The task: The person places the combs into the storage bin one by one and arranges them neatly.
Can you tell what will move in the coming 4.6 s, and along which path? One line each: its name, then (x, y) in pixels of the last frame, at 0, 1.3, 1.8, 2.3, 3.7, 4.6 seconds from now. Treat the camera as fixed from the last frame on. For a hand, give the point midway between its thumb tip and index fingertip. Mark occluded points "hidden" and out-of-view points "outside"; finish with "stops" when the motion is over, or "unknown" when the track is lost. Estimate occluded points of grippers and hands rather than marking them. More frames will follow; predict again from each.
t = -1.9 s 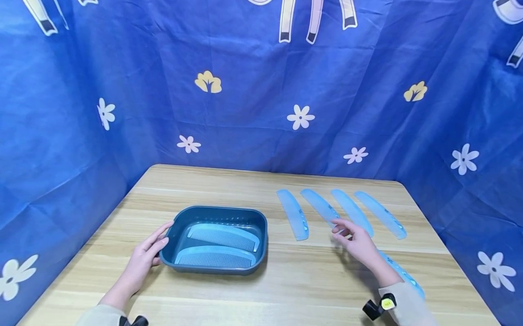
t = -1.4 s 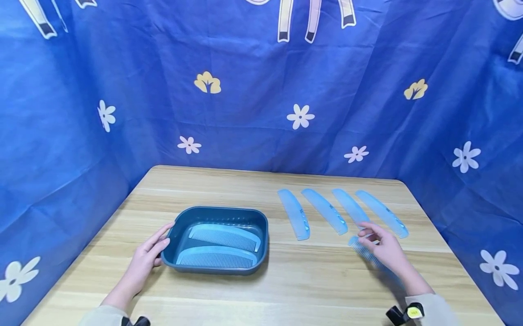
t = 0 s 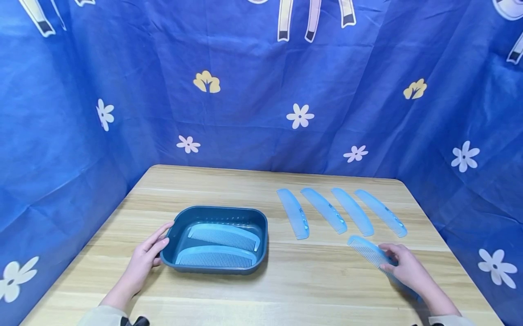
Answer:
translucent blue comb: (386, 264) (387, 264) (384, 264) (376, 260) (348, 248) (328, 243)
right hand: (368, 257) (368, 255) (364, 251) (358, 246) (329, 236) (311, 232)

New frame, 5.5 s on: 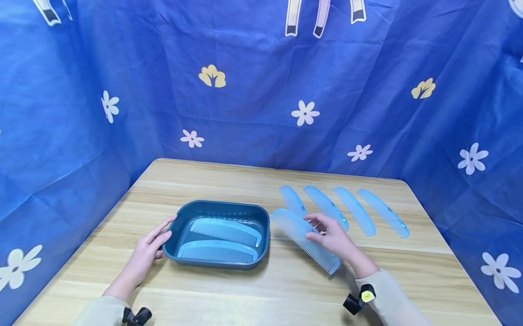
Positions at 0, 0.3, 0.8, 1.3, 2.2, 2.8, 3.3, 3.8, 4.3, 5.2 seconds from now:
translucent blue comb: (307, 239) (299, 238) (288, 233) (277, 230) (249, 225) (230, 223) (221, 234) (217, 249) stops
right hand: (290, 227) (283, 227) (272, 222) (259, 220) (231, 215) (211, 213) (202, 225) (200, 239) (207, 239) (229, 220)

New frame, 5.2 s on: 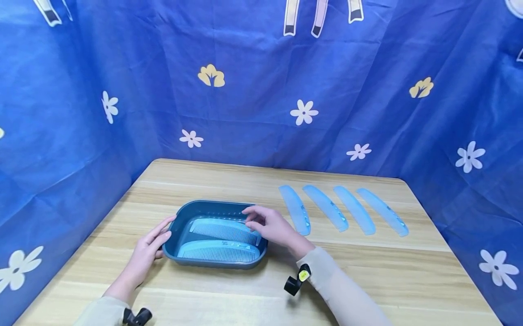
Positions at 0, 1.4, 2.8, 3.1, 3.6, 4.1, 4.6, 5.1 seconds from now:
translucent blue comb: (296, 209) (296, 209) (294, 209) (294, 209) (293, 209) (294, 207) (293, 206) (288, 201)
right hand: (229, 220) (279, 199) (278, 204) (279, 202) (280, 200) (282, 197) (281, 195) (276, 190)

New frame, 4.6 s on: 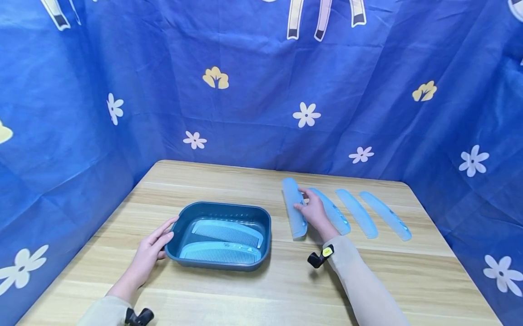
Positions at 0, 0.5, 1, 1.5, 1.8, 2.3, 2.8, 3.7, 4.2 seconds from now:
translucent blue comb: (295, 207) (291, 203) (282, 203) (272, 205) (263, 209) (247, 210) (237, 216) (228, 235) (227, 232)
right hand: (283, 197) (278, 192) (268, 191) (257, 194) (246, 197) (231, 199) (220, 206) (217, 221) (218, 232)

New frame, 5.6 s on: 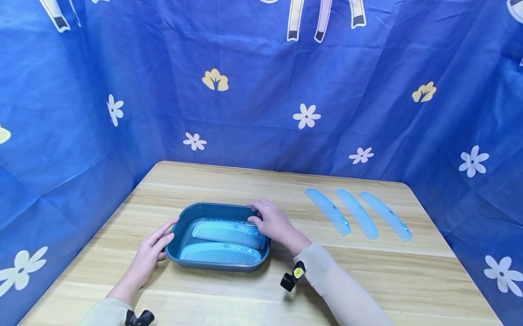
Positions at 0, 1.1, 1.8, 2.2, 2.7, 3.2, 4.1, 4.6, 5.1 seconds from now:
right hand: (233, 212) (264, 205) (285, 212) (296, 208) (308, 204) (313, 205) (313, 200) (312, 198) (310, 195)

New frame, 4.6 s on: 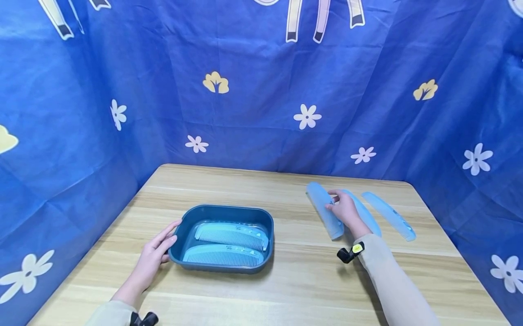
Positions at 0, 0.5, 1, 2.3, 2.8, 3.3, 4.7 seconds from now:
translucent blue comb: (326, 210) (324, 206) (317, 203) (290, 212) (275, 218) (256, 223) (229, 243)
right hand: (314, 199) (312, 195) (304, 193) (275, 200) (260, 207) (241, 212) (215, 238)

